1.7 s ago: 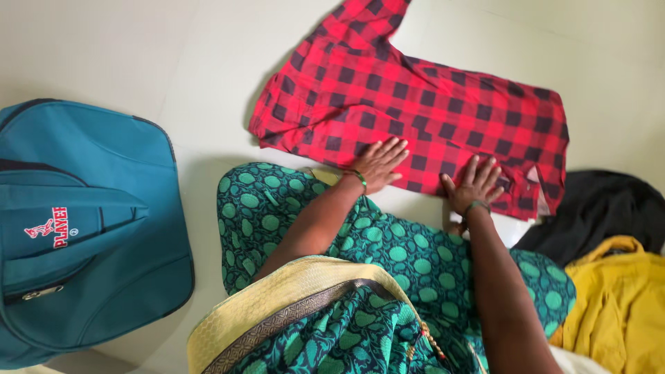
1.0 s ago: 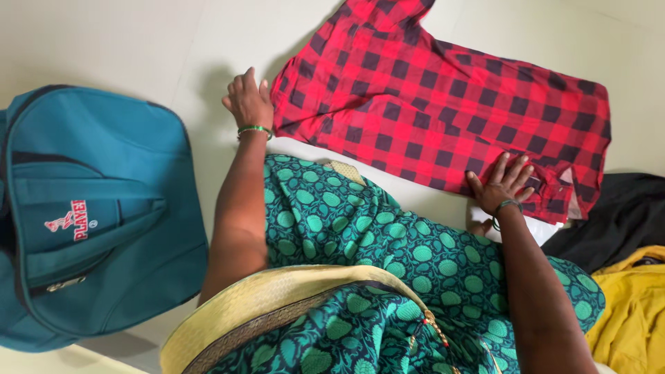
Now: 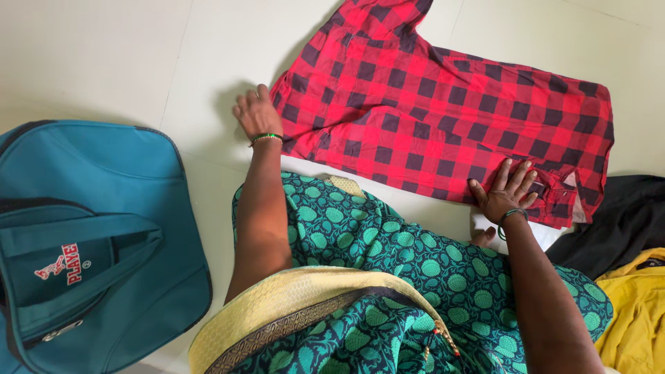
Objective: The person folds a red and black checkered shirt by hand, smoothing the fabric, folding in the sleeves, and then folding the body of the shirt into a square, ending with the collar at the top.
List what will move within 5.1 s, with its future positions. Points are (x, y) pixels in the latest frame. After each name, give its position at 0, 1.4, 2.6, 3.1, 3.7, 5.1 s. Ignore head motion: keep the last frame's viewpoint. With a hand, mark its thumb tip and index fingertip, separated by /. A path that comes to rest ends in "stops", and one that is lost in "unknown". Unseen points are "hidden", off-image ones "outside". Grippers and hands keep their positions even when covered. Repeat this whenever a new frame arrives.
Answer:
left hand: (270, 96)/(265, 96) (383, 137)/(389, 111) (375, 140)/(382, 110) (377, 141)/(377, 111) (372, 142)/(372, 114) (365, 139)/(367, 111)
right hand: (470, 182)/(511, 159) (478, 188)/(519, 166) (529, 117)/(551, 96) (399, 80)/(385, 52) (356, 71)/(336, 57) (472, 193)/(510, 158)

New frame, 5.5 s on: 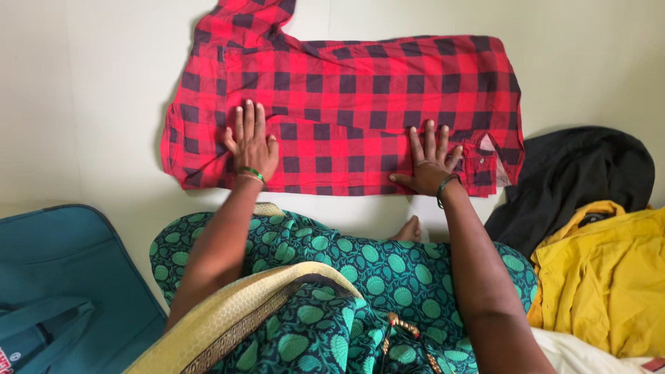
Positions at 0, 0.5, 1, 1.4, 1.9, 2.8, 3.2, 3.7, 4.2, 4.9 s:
red and black checkered shirt: (345, 114) (345, 114) (345, 114) (345, 114) (345, 114) (345, 114) (345, 114) (345, 114) (345, 114) (332, 73)
left hand: (274, 137)/(264, 105) (311, 162)/(306, 133) (298, 166)/(298, 138) (283, 155)/(274, 124) (284, 150)/(273, 118) (286, 153)/(277, 122) (281, 152)/(272, 120) (260, 91)/(259, 70) (233, 24)/outside outside
right hand: (390, 180)/(413, 127) (386, 181)/(410, 128) (391, 179)/(415, 127) (390, 164)/(417, 114) (298, 160)/(299, 120) (346, 134)/(346, 100) (469, 57)/(490, 28) (427, 74)/(438, 62) (455, 51)/(471, 26) (480, 10)/(480, 6)

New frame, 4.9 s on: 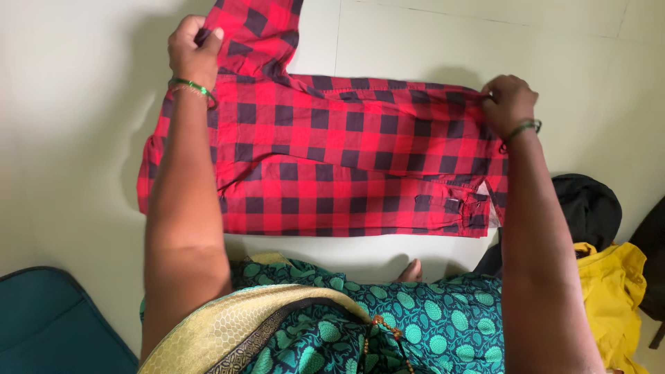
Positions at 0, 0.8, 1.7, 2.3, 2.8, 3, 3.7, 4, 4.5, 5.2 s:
red and black checkered shirt: (332, 154) (337, 200) (324, 199) (329, 200) (339, 212) (334, 215) (331, 211) stops
left hand: (220, 31)/(213, 28) (163, 226)/(155, 217) (139, 168)/(135, 170) (139, 156)/(139, 165) (145, 168)/(142, 174) (146, 167)/(143, 172) (274, 169)/(264, 140) (248, 171)/(234, 139) (233, 179)/(218, 149) (224, 211)/(208, 194)
right hand: (484, 100)/(483, 96) (467, 227)/(458, 214) (426, 177)/(446, 143) (513, 172)/(516, 179) (516, 170)/(520, 174) (510, 182)/(514, 185) (337, 165)/(355, 141) (373, 190)/(396, 155) (446, 200)/(477, 180) (308, 207)/(316, 177)

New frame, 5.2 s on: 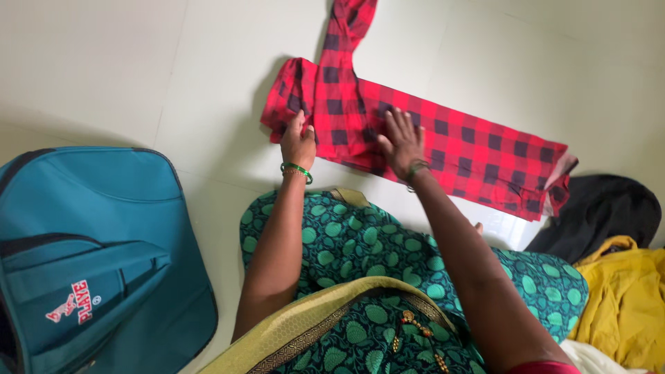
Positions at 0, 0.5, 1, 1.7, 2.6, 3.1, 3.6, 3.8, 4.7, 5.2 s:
red and black checkered shirt: (416, 137) (416, 137) (375, 146) (397, 146) (457, 184) (459, 191) (489, 238) (489, 239) (454, 187) (466, 167)
left hand: (312, 126)/(300, 110) (305, 106)/(300, 87) (304, 110)/(304, 92) (310, 129)/(312, 110) (467, 317)/(473, 314) (459, 313)/(482, 299) (464, 312)/(466, 305) (459, 318)/(462, 314) (378, 218)/(389, 225) (309, 117)/(316, 115)
right hand: (385, 138)/(395, 113) (485, 77)/(500, 68) outside (485, 253)/(467, 247) (510, 302)/(508, 300) (511, 292)/(516, 293) (554, 326)/(559, 314) (525, 363)/(544, 339) outside outside

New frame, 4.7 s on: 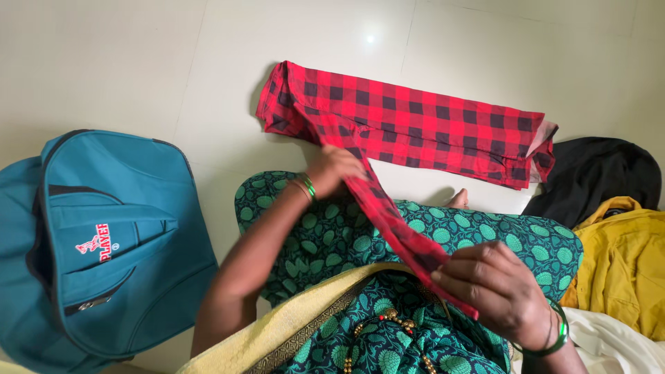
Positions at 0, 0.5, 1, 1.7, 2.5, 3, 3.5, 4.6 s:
red and black checkered shirt: (403, 125) (410, 126) (391, 134) (406, 140) (424, 132) (413, 135) (414, 137) (407, 135)
left hand: (353, 172)/(363, 178) (292, 104)/(298, 102) (304, 54)/(306, 54) (323, 45)/(316, 47) (311, 66)/(303, 61) (314, 60)/(308, 61) (317, 60)/(311, 63) (329, 46)/(323, 30)
right hand: (455, 292)/(440, 267) (522, 258)/(515, 232) (550, 119)/(546, 124) (559, 111)/(561, 110) (368, 140)/(371, 126) (376, 138)/(375, 124) (368, 143)/(364, 130) (374, 141)/(370, 123)

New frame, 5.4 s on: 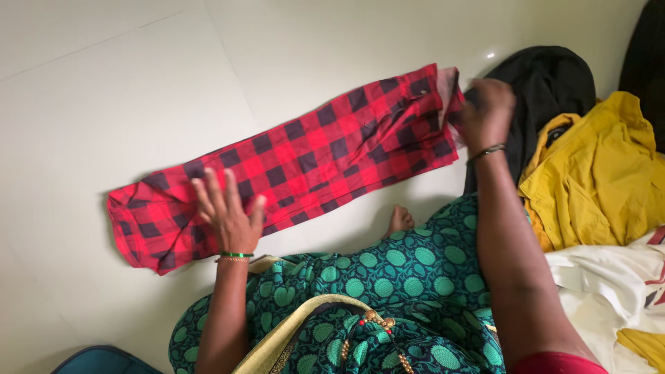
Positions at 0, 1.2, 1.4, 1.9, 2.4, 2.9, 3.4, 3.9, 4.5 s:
red and black checkered shirt: (296, 171) (332, 163) (335, 160) (309, 166) stops
left hand: (261, 194)/(227, 169) (292, 206)/(297, 200) (299, 197)/(300, 185) (274, 159)/(253, 135) (181, 168)/(151, 151) (170, 195)/(138, 181) (248, 167)/(228, 146) (234, 172)/(212, 151) (229, 175)/(211, 150)
right hand: (464, 108)/(470, 87) (470, 119)/(461, 117) (470, 114)/(457, 102) (377, 131)/(378, 97) (376, 128)/(378, 95) (379, 128)/(382, 95) (368, 135)/(370, 101) (367, 129)/(369, 96) (264, 171)/(263, 129)

